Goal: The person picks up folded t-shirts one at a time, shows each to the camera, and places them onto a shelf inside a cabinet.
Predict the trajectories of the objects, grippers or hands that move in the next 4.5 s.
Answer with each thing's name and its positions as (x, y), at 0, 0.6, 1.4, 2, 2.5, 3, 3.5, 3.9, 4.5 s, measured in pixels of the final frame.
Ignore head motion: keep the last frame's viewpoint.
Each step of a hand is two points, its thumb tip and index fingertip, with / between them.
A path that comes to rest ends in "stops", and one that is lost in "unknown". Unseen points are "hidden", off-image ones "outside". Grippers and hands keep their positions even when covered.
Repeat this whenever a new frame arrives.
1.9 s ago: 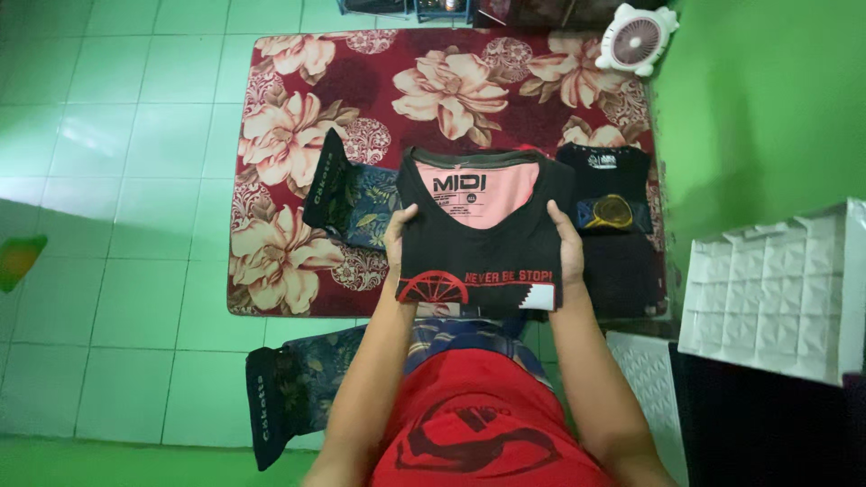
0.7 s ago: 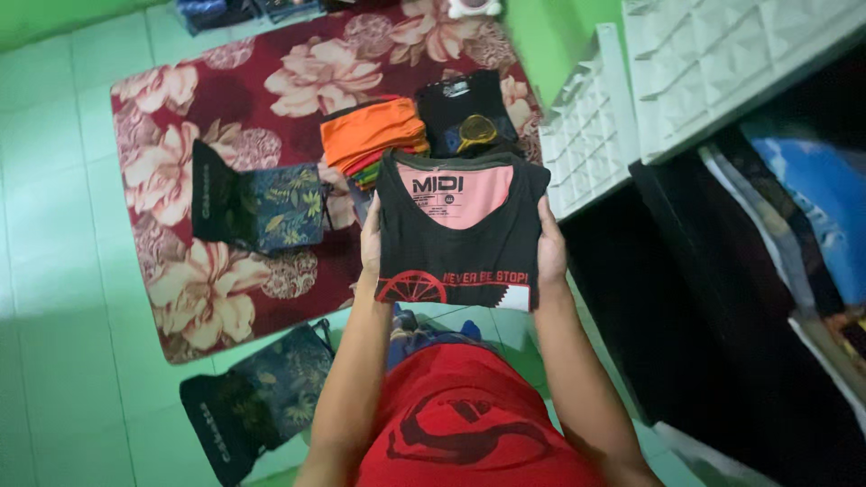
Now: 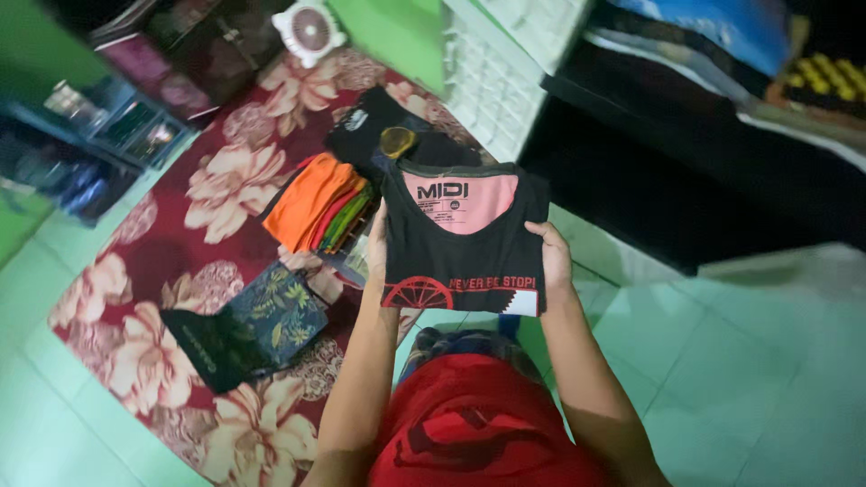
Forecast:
black t-shirt with red wheel print and pink inner collar: (463, 241) (530, 232) (633, 187) (688, 49) outside outside outside outside outside
left hand: (383, 201)/(407, 186) (455, 179)/(488, 170) (582, 127)/(590, 127) outside unknown
right hand: (529, 222)/(513, 206) (619, 237)/(603, 212) (725, 177)/(709, 147) (775, 43)/outside outside outside outside outside outside

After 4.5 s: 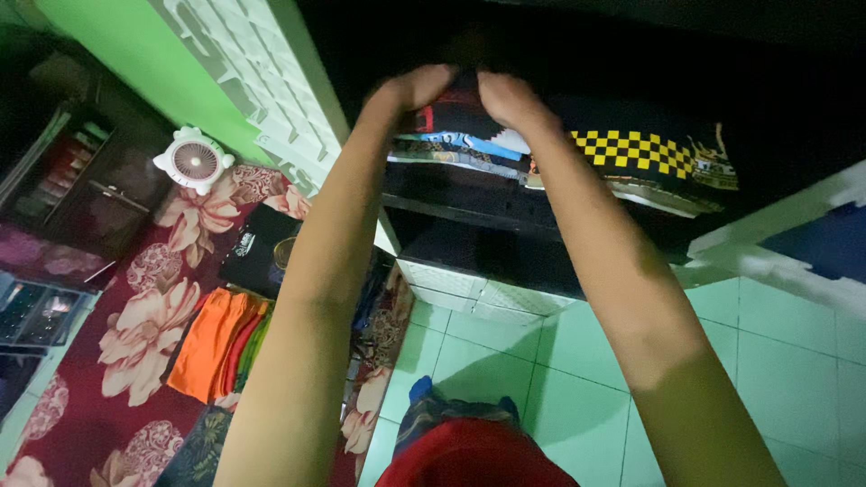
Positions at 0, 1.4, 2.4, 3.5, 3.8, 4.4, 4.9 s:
black t-shirt with red wheel print and pink inner collar: (457, 106) (497, 137) (497, 137) (497, 137) hidden hidden hidden
left hand: (455, 79)/(457, 86) (455, 317)/(433, 278) outside/(381, 462) outside/(219, 486) outside/(203, 472) (214, 444)/(187, 432) (245, 392)/(227, 382)
right hand: (482, 80)/(481, 84) (464, 346)/(472, 300) outside/(411, 452) outside/(256, 454) (248, 460)/(244, 428) (231, 414)/(225, 392) (248, 349)/(251, 333)

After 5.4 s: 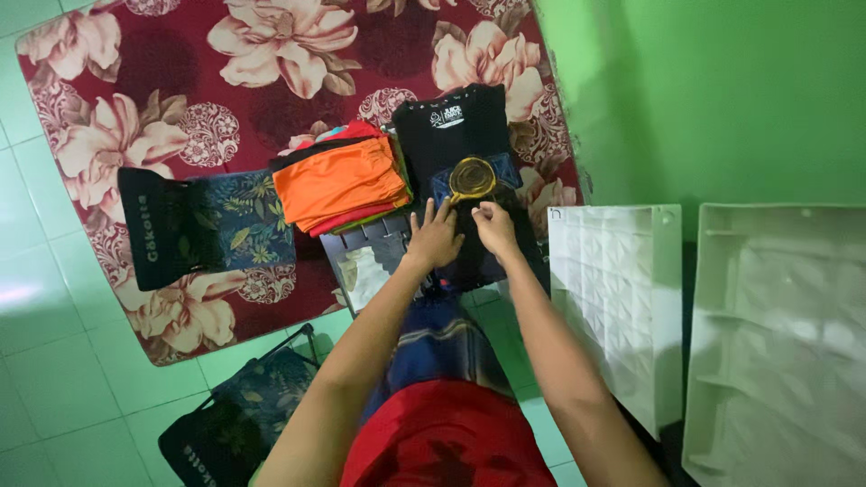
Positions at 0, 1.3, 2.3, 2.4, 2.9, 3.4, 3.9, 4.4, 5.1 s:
black t-shirt with yellow and blue emblem: (457, 149) (466, 133) (430, 184) (424, 201) (331, 289) (240, 362) (162, 423) (140, 446) (120, 461)
left hand: (463, 239)/(452, 209) (461, 228)/(453, 207) (406, 188)/(439, 176) (404, 207)/(438, 197) (321, 292)/(359, 268) (240, 372)/(277, 339) (162, 430)/(195, 393) (139, 450)/(173, 413) (128, 459)/(160, 421)
right hand: (474, 209)/(481, 204) (488, 151)/(477, 164) (485, 217)/(472, 213) (506, 202)/(478, 202) (413, 254)/(410, 239) (311, 298)/(302, 244) (190, 398)/(172, 371) outside (183, 410)/(210, 406)

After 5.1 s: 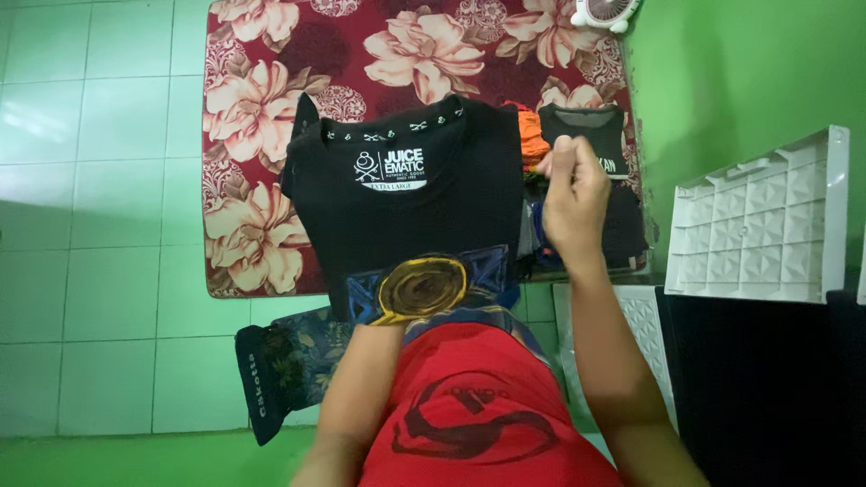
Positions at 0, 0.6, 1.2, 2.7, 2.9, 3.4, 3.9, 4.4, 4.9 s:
black t-shirt with yellow and blue emblem: (409, 214) (417, 223) (397, 245) (323, 343) (323, 339) (337, 325) (380, 278) (415, 242) (492, 220)
left hand: (392, 228)/(423, 209) (390, 240)/(419, 219) (306, 278)/(320, 242) (192, 410)/(220, 356) (204, 394)/(236, 349) (205, 381)/(243, 332) (271, 312)/(307, 284) (347, 258)/(378, 229) (421, 212)/(461, 195)
right hand: (556, 141)/(551, 160) (524, 174)/(483, 170) (462, 184)/(439, 186) (349, 262)/(334, 270) (349, 262)/(335, 272) (371, 249)/(351, 258) (434, 210)/(408, 221) (494, 185)/(458, 189) (564, 215)/(526, 207)

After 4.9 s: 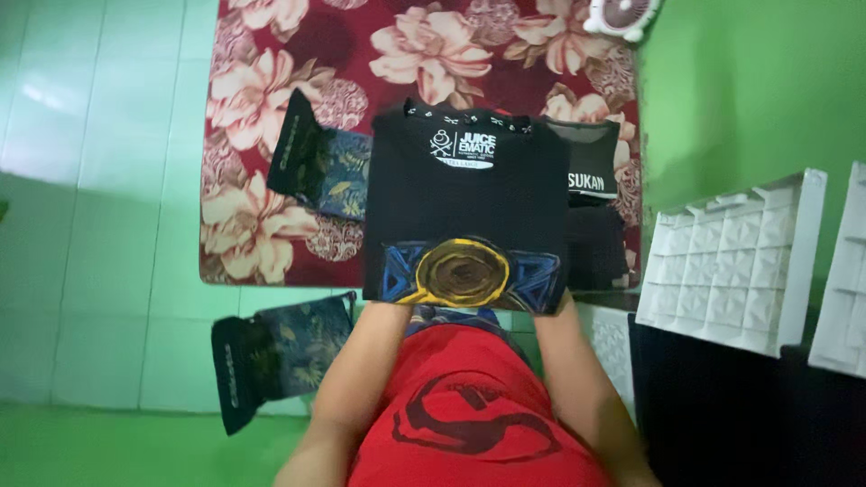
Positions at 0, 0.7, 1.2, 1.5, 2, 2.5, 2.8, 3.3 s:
black t-shirt with yellow and blue emblem: (465, 211) (549, 248) (614, 311) (663, 375) outside outside outside outside
left hand: (394, 200)/(434, 185) (478, 204)/(521, 210) (552, 241)/(592, 252) (602, 281)/(645, 294) (713, 404)/(732, 407) (750, 410)/(728, 392) (816, 402)/(821, 408) outside
right hand: (537, 209)/(501, 200) (662, 284)/(631, 241) (719, 371)/(701, 331) (768, 449)/(742, 411) outside outside outside outside

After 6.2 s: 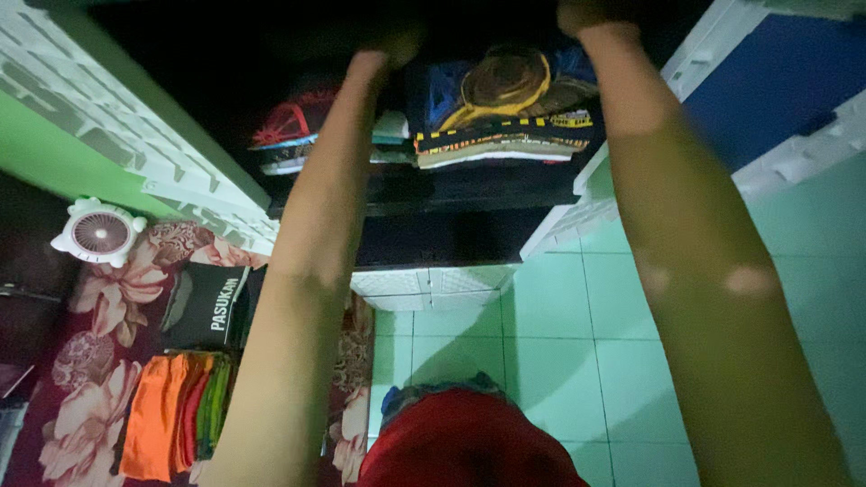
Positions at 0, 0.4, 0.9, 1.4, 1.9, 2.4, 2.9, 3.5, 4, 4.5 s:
black t-shirt with yellow and blue emblem: hidden (511, 81) (511, 76) (510, 78) (495, 91) (487, 119) (468, 152) (468, 152) hidden hidden

